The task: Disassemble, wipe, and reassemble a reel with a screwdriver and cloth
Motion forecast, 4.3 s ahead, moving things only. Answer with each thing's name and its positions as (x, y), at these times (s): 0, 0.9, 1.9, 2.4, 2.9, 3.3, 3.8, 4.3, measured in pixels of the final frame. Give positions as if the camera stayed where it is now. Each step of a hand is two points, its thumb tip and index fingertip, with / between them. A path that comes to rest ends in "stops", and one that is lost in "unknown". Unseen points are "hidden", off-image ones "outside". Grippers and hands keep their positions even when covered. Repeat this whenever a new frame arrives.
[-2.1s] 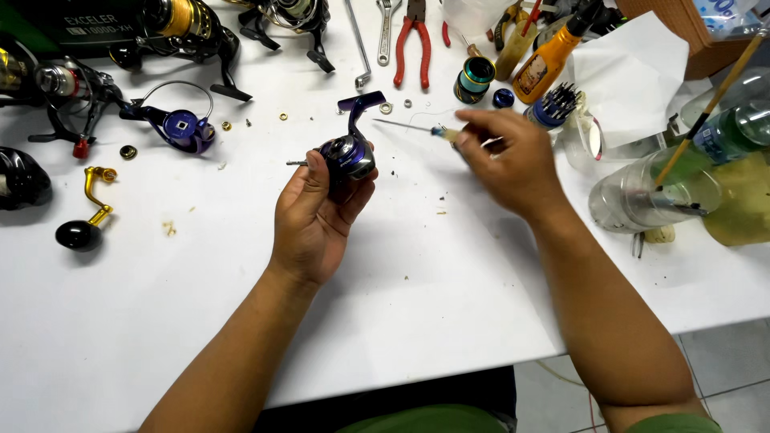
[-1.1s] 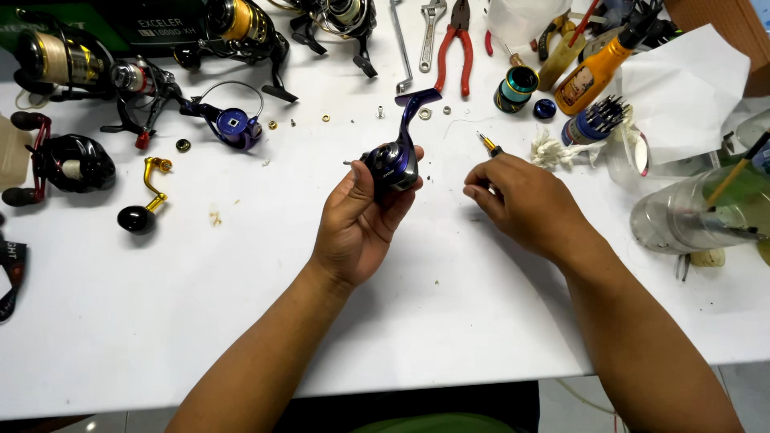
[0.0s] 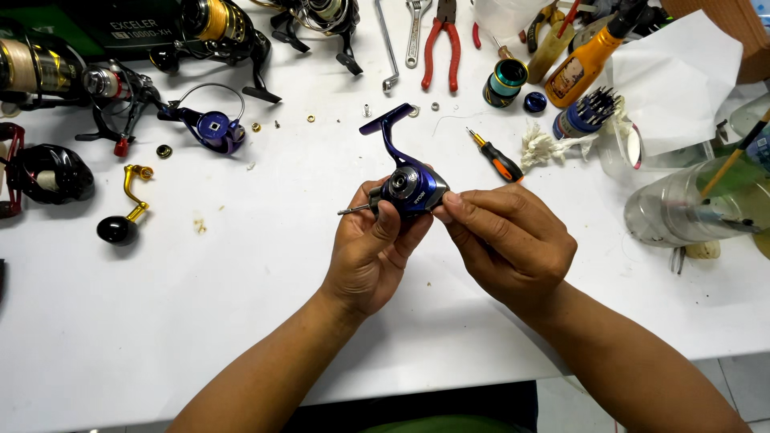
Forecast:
long clear-handled screwdriver: hidden (496, 229) (497, 230) (497, 231) hidden hidden hidden (586, 173)
left hand: (388, 199)/(397, 188) (399, 209)/(383, 196) (403, 210)/(384, 196) (403, 211)/(383, 192) (391, 201)/(378, 189) (401, 197)/(386, 183) (417, 202)/(393, 189) (396, 201)/(397, 189)
right hand: (443, 208)/(437, 202) (452, 204)/(456, 196) (454, 204)/(460, 194) (454, 205)/(460, 197) (448, 201)/(443, 187) (451, 195)/(455, 183) (439, 206)/(449, 196) (655, 115)/(658, 82)

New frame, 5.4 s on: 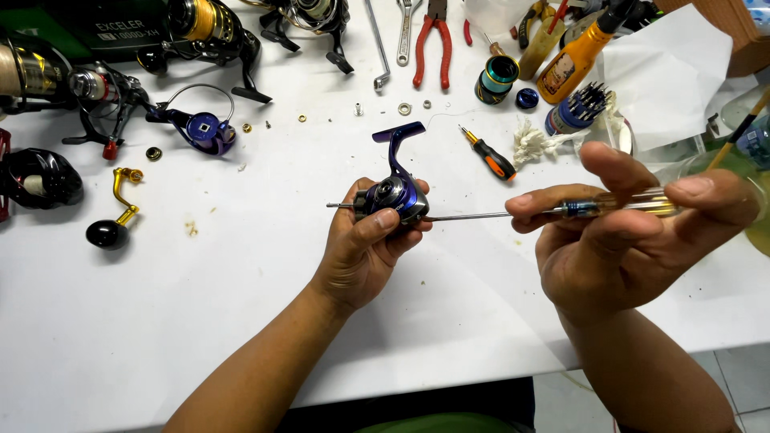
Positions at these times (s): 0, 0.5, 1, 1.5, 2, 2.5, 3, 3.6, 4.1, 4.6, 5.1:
blue spinning reel body: (397, 198) (398, 199) (386, 190) (387, 189) (385, 188) (386, 186) (381, 183) stops
long clear-handled screwdriver: (563, 210) (560, 211) (541, 196) (537, 173) (532, 171) (531, 167) (524, 164) stops
left hand: (396, 214)/(378, 206) (396, 215)/(376, 205) (385, 206)/(373, 192) (386, 205)/(374, 193) (385, 203)/(371, 192) (387, 201)/(373, 189) (383, 196)/(373, 184) stops
right hand: (654, 211)/(673, 197) (645, 210)/(661, 201) (631, 202)/(678, 153) (624, 161)/(666, 102) (634, 162)/(660, 100) (615, 153)/(650, 91) (589, 146)/(627, 99) (588, 157)/(630, 102) (601, 153)/(635, 100) (611, 146)/(641, 89) (597, 150)/(636, 99)

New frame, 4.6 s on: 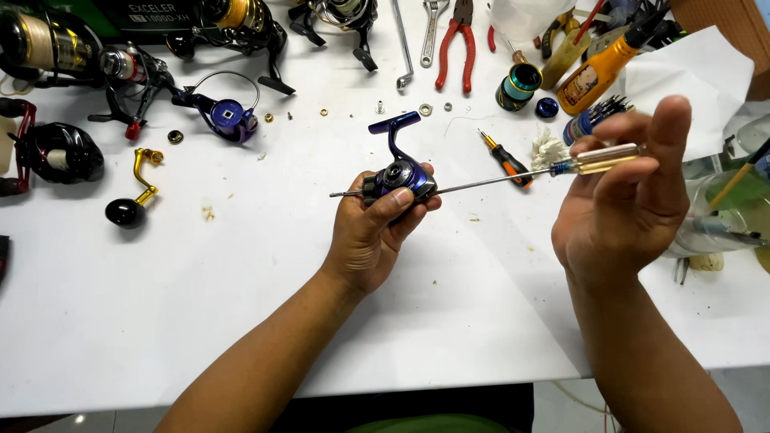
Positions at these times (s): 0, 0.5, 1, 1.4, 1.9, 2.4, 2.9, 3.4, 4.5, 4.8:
right hand: (640, 158)/(675, 103) (627, 160)/(670, 112) (639, 160)/(674, 104) (643, 153)/(675, 92) (627, 158)/(669, 108) (623, 171)/(679, 110) (628, 159)/(674, 104) (618, 161)/(665, 115) (628, 158)/(659, 100) (621, 165)/(661, 116)

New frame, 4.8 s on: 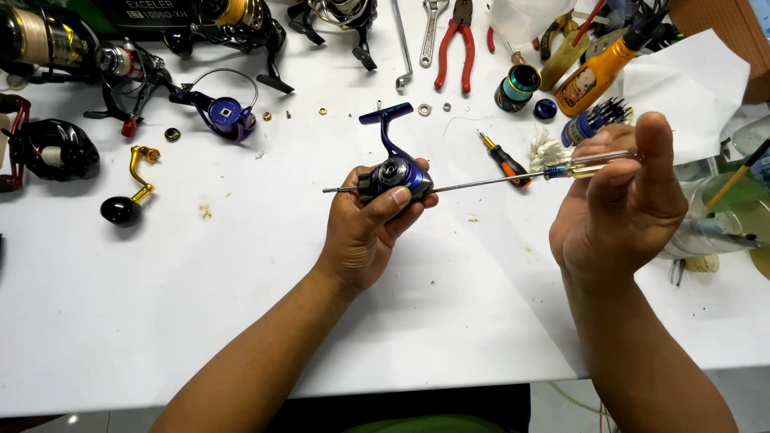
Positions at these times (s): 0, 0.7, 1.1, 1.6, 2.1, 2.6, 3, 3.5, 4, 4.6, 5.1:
blue spinning reel body: (399, 177) (400, 178) (398, 175) (400, 178) (399, 183) (403, 185) (441, 223) (426, 215) (441, 225) (429, 210) (384, 180)
long clear-handled screwdriver: (547, 173) (545, 178) (542, 174) (546, 180) (555, 160) (551, 160) (530, 204) (546, 204) (553, 199) (550, 190) (587, 187)
left hand: (405, 191)/(386, 177) (406, 192)/(387, 178) (402, 189)/(385, 177) (406, 194)/(388, 176) (417, 213)/(365, 185) (419, 215)/(370, 184) (447, 236)/(457, 207) (433, 226)/(439, 192) (443, 247)/(442, 203) (442, 236)/(437, 186) (393, 201)/(392, 158)
right hand: (619, 166)/(659, 118) (612, 170)/(623, 140) (614, 162)/(650, 133) (615, 172)/(624, 150) (585, 154)/(622, 120) (584, 153)/(624, 110) (530, 151)/(521, 125) (497, 179)/(498, 149) (516, 168)/(508, 145) (521, 165)/(529, 120) (509, 167)/(513, 149)

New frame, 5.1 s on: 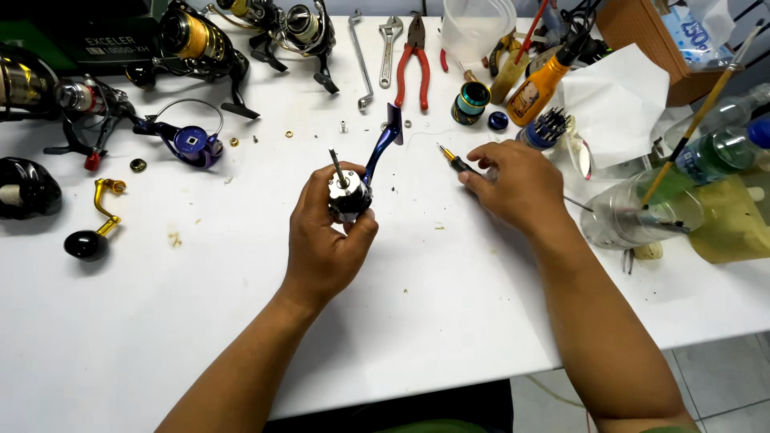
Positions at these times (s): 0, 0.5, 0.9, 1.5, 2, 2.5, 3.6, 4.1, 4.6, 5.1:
blue spinning reel body: (351, 195) (352, 196) (352, 196) (374, 205) (389, 214) (392, 215) (393, 222) (401, 229) (401, 231) (374, 208)
long clear-handled screwdriver: (541, 189) (531, 177) (529, 175) (464, 177) hidden hidden (512, 192) (487, 180) hidden (490, 159)
left hand: (362, 214)/(358, 174) (362, 217)/(359, 176) (361, 215)/(358, 176) (378, 218)/(380, 170) (393, 231)/(397, 191) (393, 230)/(397, 195) (393, 243)/(407, 207) (392, 256)/(414, 216) (390, 255)/(416, 217) (376, 229)/(384, 192)
right hand: (471, 175)/(472, 159) (461, 154)/(459, 147) (456, 167)/(452, 161) (450, 151)/(449, 153) (413, 189)/(408, 185) (406, 193)/(400, 189) (547, 174)/(577, 134) (486, 183)/(538, 127) (470, 192)/(530, 140) (480, 150)/(479, 138)

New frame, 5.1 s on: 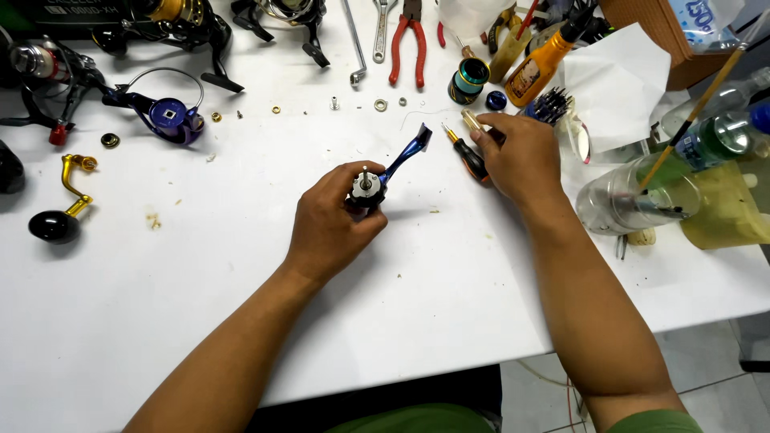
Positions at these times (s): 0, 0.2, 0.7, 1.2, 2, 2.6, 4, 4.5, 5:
blue spinning reel body: (367, 190) (369, 190) (362, 188) (378, 205) (381, 209) stops
long clear-handled screwdriver: (493, 138) (478, 145) (463, 132) stops
black and orange screwdriver: (468, 156) (468, 156) (463, 154) (516, 111) (405, 180) (413, 185) (414, 183) (418, 181) (421, 180)
left hand: (369, 211)/(378, 173) (370, 210)/(378, 173) (367, 205)/(374, 162) (379, 229)/(400, 197) (379, 234)/(401, 204) stops
right hand: (477, 131)/(477, 118) (474, 132)/(472, 125) (470, 164)/(476, 145) (532, 116)/(589, 62) (429, 181)/(440, 132) (422, 191)/(433, 152) (444, 178)/(430, 144) (437, 178)/(435, 147) (452, 170)/(436, 133)

